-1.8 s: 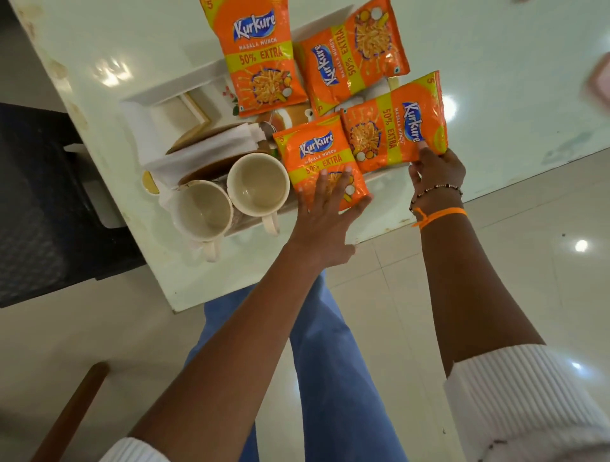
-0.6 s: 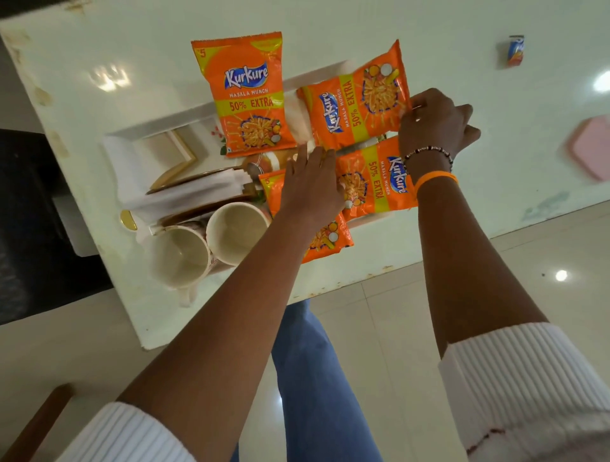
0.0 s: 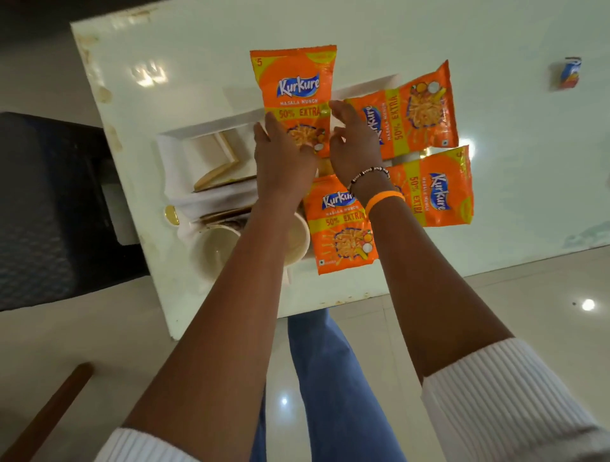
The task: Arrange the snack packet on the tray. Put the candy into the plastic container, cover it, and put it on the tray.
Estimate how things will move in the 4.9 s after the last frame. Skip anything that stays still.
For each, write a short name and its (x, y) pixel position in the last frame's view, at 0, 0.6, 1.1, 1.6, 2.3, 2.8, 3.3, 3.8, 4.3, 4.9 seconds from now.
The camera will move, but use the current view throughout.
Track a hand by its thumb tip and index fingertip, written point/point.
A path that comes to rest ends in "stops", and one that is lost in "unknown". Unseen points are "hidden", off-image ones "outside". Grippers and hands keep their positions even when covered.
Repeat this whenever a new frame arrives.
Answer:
orange Kurkure snack packet: (297, 101) (315, 104) stops
clear plastic container: hidden hidden hidden outside outside outside outside (580, 264) outside outside
pink container lid: outside outside outside outside outside (573, 200) (531, 225) (509, 244) (531, 205) (540, 195)
blue and brown wrapped candy: (570, 72) (570, 72) (570, 72) (570, 72) (570, 72) (570, 72) (570, 72) (570, 72) (570, 72) (560, 99)
left hand: (304, 143)/(270, 109) (312, 152)/(308, 125) (346, 209)/(352, 165) (548, 249)/(559, 210) (590, 211)/(585, 188) (586, 211)/(554, 197) (584, 221)/(523, 199) (532, 243)/(498, 218) (555, 243)/(518, 180) (568, 171)/(559, 98)
right hand: (340, 137)/(329, 103) (355, 141)/(344, 101) (375, 192)/(368, 163) (578, 227)/(575, 202) outside outside (568, 208)/(565, 167) (531, 224)/(501, 232) (568, 198)/(550, 195) (565, 99)/(558, 77)

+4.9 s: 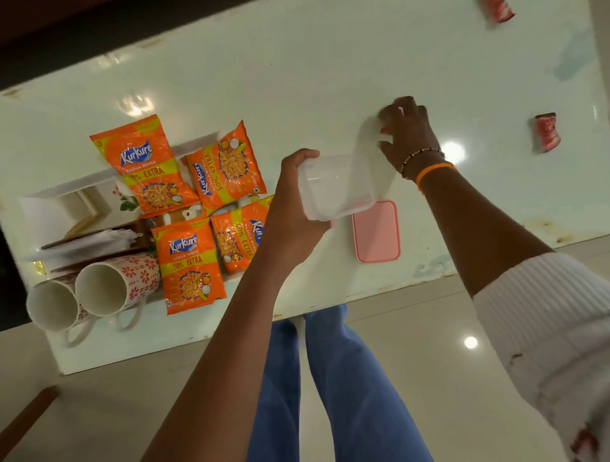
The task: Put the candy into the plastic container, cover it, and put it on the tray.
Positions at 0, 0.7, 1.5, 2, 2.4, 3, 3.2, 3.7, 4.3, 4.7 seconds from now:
clear plastic container: (336, 186) (400, 164) (408, 137) (398, 135) (379, 140) (304, 216) (246, 233) (146, 310) (133, 329) (99, 326)
pink container lid: (376, 231) (376, 231) (376, 231) (376, 231) (376, 231) (362, 236) (378, 230) (164, 298) (138, 320) (100, 322)
blue and brown wrapped candy: (388, 139) (386, 166) (389, 144) (382, 146) (368, 150) (319, 204) (290, 211) hidden hidden hidden
red wrapped candy: (547, 131) (545, 131) (392, 163) (384, 161) (370, 165) (321, 219) (288, 225) hidden hidden hidden
red wrapped candy: (499, 9) (499, 9) (499, 9) (474, 28) (409, 109) (299, 203) (253, 221) hidden hidden hidden
left hand: (341, 220)/(316, 157) (386, 199)/(370, 136) (395, 179)/(373, 115) (382, 176)/(369, 109) (373, 174)/(353, 115) (310, 244)/(263, 175) (260, 261)/(224, 203) (155, 338)/(141, 262) (128, 338)/(99, 274) (19, 297)/(83, 305)
right hand: (388, 140)/(384, 118) (488, 133)/(511, 116) (477, 101)/(454, 86) (476, 51)/(470, 29) (402, 116)/(407, 94) (344, 241)/(368, 204) (367, 229)/(399, 197) (179, 329)/(204, 272) (140, 321)/(167, 279) (130, 267)/(145, 298)

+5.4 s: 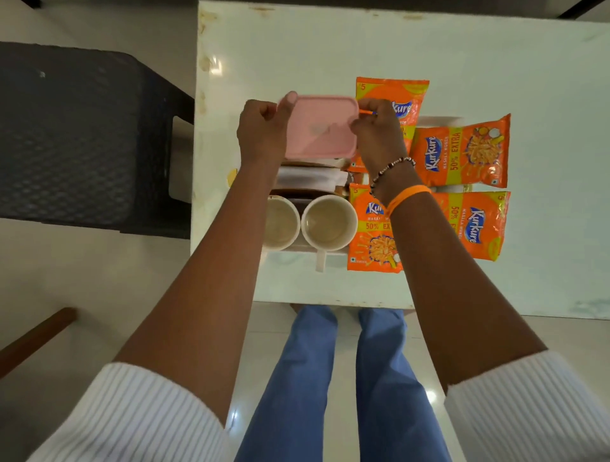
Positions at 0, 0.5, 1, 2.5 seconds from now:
clear plastic container: (319, 131) (309, 146) (312, 138) (312, 138)
pink container lid: (319, 127) (309, 139) (312, 132) (312, 132)
left hand: (292, 92)/(280, 119) (289, 136)/(289, 138) (227, 198)/(240, 197) (251, 252)/(236, 243)
right hand: (353, 122)/(355, 104) (339, 152)/(334, 142) (429, 249)/(422, 238) (426, 261)/(415, 257)

